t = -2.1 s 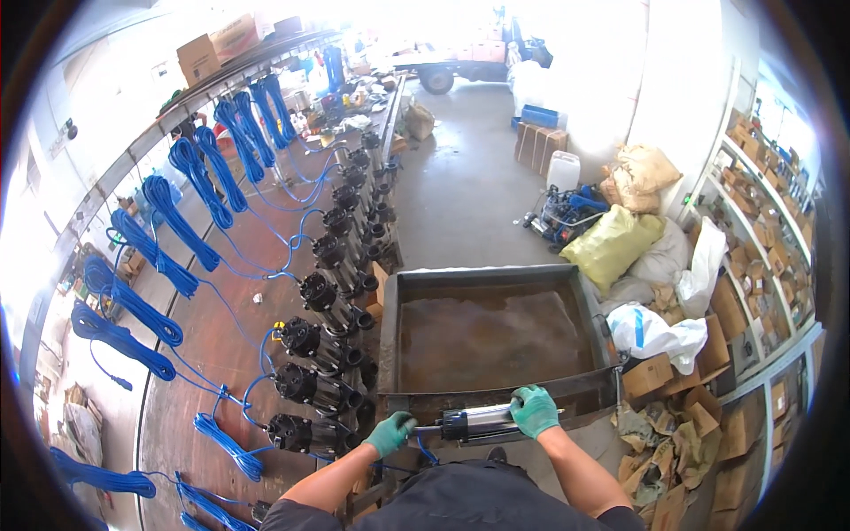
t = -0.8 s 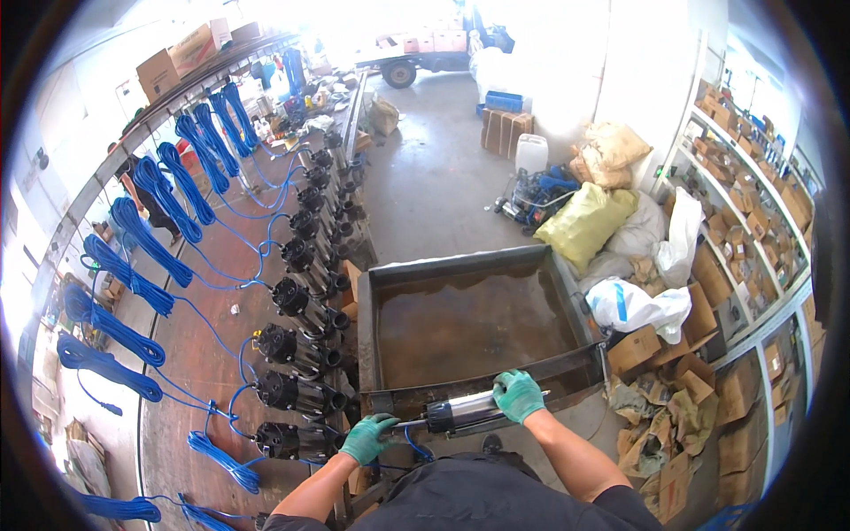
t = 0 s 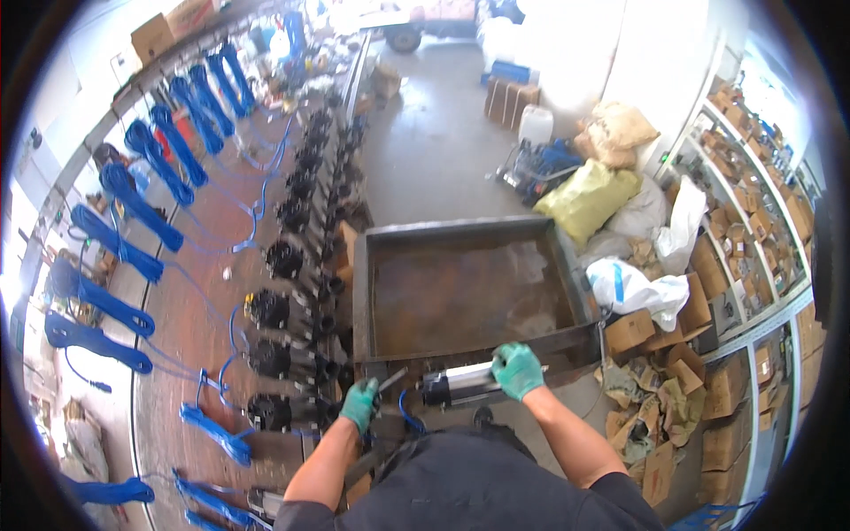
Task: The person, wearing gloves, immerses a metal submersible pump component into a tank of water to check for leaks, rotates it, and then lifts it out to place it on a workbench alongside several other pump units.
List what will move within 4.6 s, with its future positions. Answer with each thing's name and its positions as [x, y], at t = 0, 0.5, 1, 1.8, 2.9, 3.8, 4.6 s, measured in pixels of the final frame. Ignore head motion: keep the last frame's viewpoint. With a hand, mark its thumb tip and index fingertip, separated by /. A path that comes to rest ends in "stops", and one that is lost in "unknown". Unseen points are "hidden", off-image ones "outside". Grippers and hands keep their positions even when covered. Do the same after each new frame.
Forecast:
thin metal tube fitting: [539, 372] [536, 374] [533, 375] [533, 373] [540, 369] [539, 365] [598, 347]
left hand: [376, 379]/[381, 382] [366, 379]/[364, 372] [437, 409]/[428, 385] [439, 403]/[428, 383] [439, 400]/[430, 384] [432, 395]/[433, 382] [405, 411]/[391, 390]
right hand: [498, 357]/[500, 357] [501, 357]/[502, 352] [537, 383]/[541, 372] [532, 357]/[536, 381] [536, 362]/[529, 356] [544, 360]/[540, 355] [594, 362]/[598, 357]

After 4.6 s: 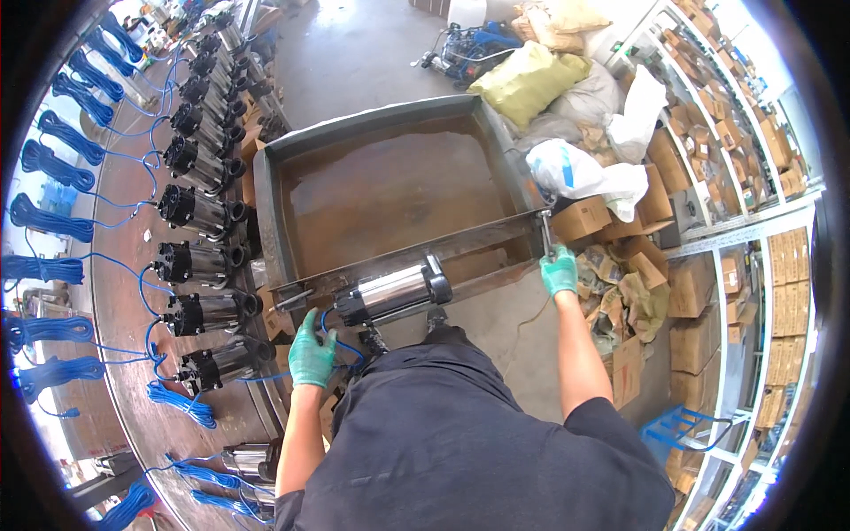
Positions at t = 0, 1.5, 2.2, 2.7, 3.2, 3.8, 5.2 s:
steel and black submersible pump: [393, 292] [393, 292] [393, 292] [393, 292] [395, 295] [405, 293] [431, 271]
left hand: [335, 334]/[316, 312] [325, 354]/[318, 352] [322, 353]/[315, 350] [318, 353]/[311, 351] [338, 353]/[327, 348] [303, 335]/[310, 343] [303, 285]/[303, 284]
right hand: [544, 254]/[547, 247] [405, 364]/[392, 333] [383, 343]/[378, 328] [393, 377]/[394, 369] [430, 280]/[441, 260] [457, 274]/[448, 247] [492, 251]/[496, 240]

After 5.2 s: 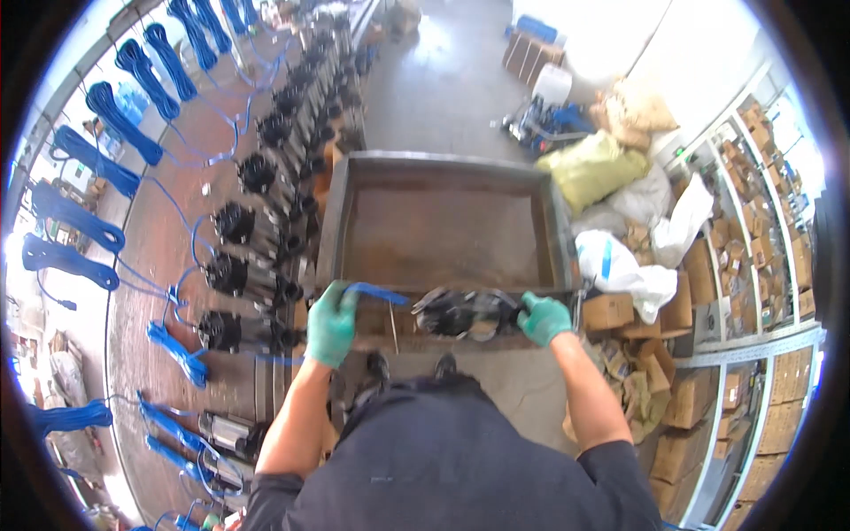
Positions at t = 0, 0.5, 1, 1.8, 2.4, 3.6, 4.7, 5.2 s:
steel and black submersible pump: [467, 315] [481, 319] [463, 315] [441, 312] [434, 313] [443, 308] [233, 395] [232, 390]
coiled blue power cable: [178, 354] [178, 354] [178, 354] [169, 352] [160, 365] [66, 361] [59, 373] [59, 373]
left hand: [354, 290]/[353, 290] [393, 310]/[391, 303] [350, 296]/[353, 300] [196, 358]/[189, 377] [170, 367]/[172, 365] [116, 370]/[102, 384] [134, 439]/[131, 433] [194, 335]/[205, 332]
right hand: [523, 313]/[529, 304] [511, 325]/[515, 319] [516, 316]/[512, 297] [488, 293]/[487, 285] [476, 293]/[482, 283] [484, 293]/[475, 283] [255, 388]/[259, 386] [314, 357]/[317, 354]

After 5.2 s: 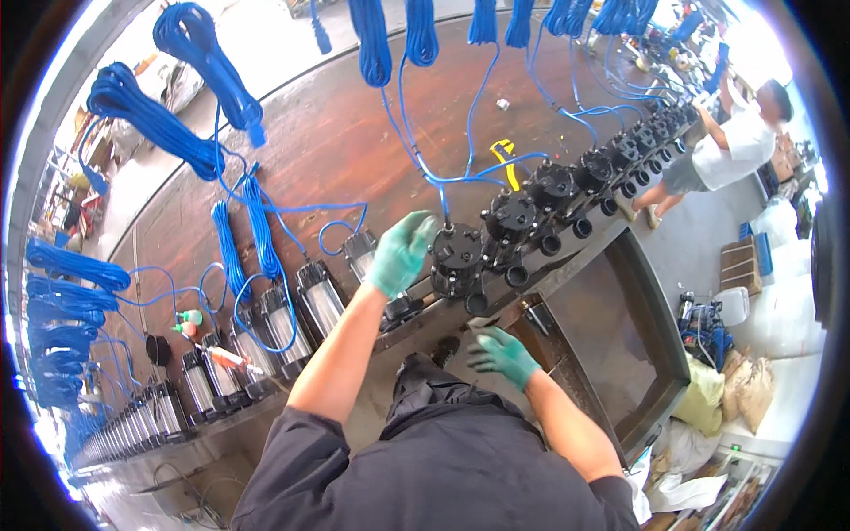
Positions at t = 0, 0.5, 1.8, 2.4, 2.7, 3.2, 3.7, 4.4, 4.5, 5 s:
steel and black submersible pump: [457, 263] [496, 316] [557, 380] [565, 388] [558, 392] [561, 391] [557, 392] [539, 367] stops
coiled blue power cable: [371, 40] [371, 40] [371, 6] [313, 85] [391, 206] stops
thin metal tube fitting: hidden hidden hidden hidden hidden hidden hidden [595, 473] [597, 469] [573, 429]
left hand: [431, 222]/[433, 225] [509, 294]/[508, 316] [433, 58]/[415, 46] [393, 152]/[380, 154] [414, 234]/[401, 218] [535, 342]/[526, 332] [518, 343]/[522, 326] [526, 367]/[527, 334] [524, 367]/[525, 332] [533, 375]/[531, 334]
right hand: [482, 338]/[476, 332] [547, 380]/[541, 371] [587, 415]/[589, 402] [591, 421]/[593, 408] [590, 419]/[593, 407] [597, 427]/[600, 417] [589, 427]/[606, 418] [588, 476]/[588, 478] [593, 474]/[595, 472] [575, 439]/[578, 434]

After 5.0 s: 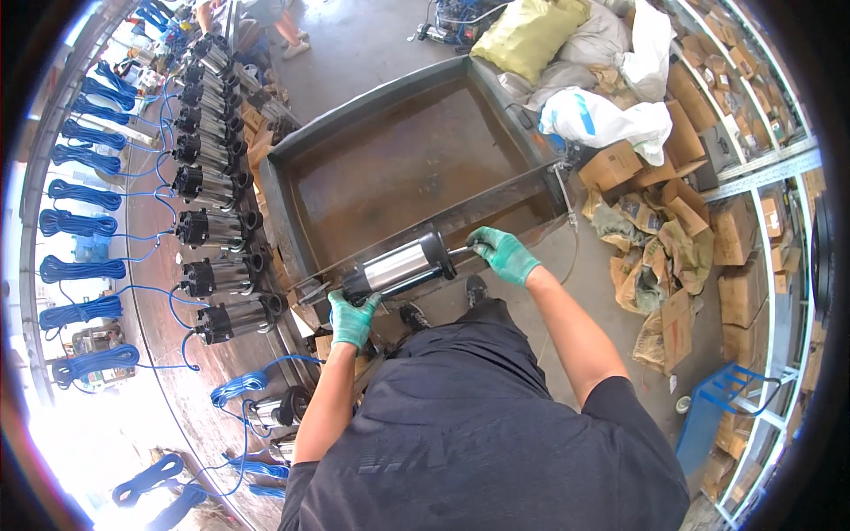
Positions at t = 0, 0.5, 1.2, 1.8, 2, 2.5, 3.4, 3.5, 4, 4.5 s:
left hand: [380, 294]/[344, 287] [381, 295]/[344, 284] [381, 296]/[345, 283] [384, 294]/[353, 286] [384, 296]/[351, 288] [394, 291]/[364, 287] [383, 295]/[353, 288] [387, 296]/[358, 289] [391, 290]/[361, 284] [387, 295]/[356, 289]
right hand: [477, 247]/[472, 241] [471, 231]/[480, 229] [472, 225]/[465, 231] [467, 227]/[475, 233] [470, 238]/[473, 244] [482, 238]/[481, 229] [469, 236]/[468, 243] [475, 250]/[475, 224] [475, 231]/[486, 246] [564, 224]/[579, 215]

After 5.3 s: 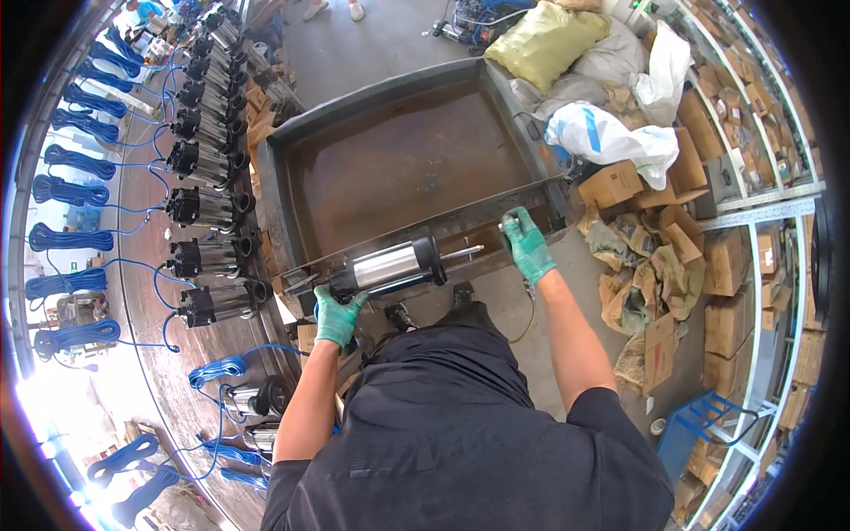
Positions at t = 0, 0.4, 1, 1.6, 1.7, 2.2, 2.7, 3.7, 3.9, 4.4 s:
steel and black submersible pump: [388, 268] [387, 269] [388, 269] [396, 266] [396, 268] [403, 265] [404, 265] [410, 262] [413, 262] [418, 252]
metal socket wrench: [300, 284] [300, 284] [300, 284] [300, 284] [300, 284] [307, 283] [315, 295] [328, 294] [336, 287] [335, 286]
air nozzle with hose: [515, 234] [496, 254] [494, 254] [571, 186] [571, 181] [561, 204] stops
left hand: [366, 293]/[336, 284] [366, 294]/[332, 285] [366, 296]/[331, 287] [376, 294]/[339, 285] [375, 294]/[338, 286] [309, 296]/[298, 285] [309, 301]/[309, 294] [327, 294]/[329, 279] stops
right hand: [503, 218]/[503, 221] [490, 232]/[483, 239] [486, 231]/[480, 240] [560, 186]/[569, 183] [557, 182]/[567, 181] [494, 195]/[500, 175] [428, 226]/[428, 219] [435, 224]/[436, 220] [435, 221]/[436, 217] [444, 217]/[444, 216]

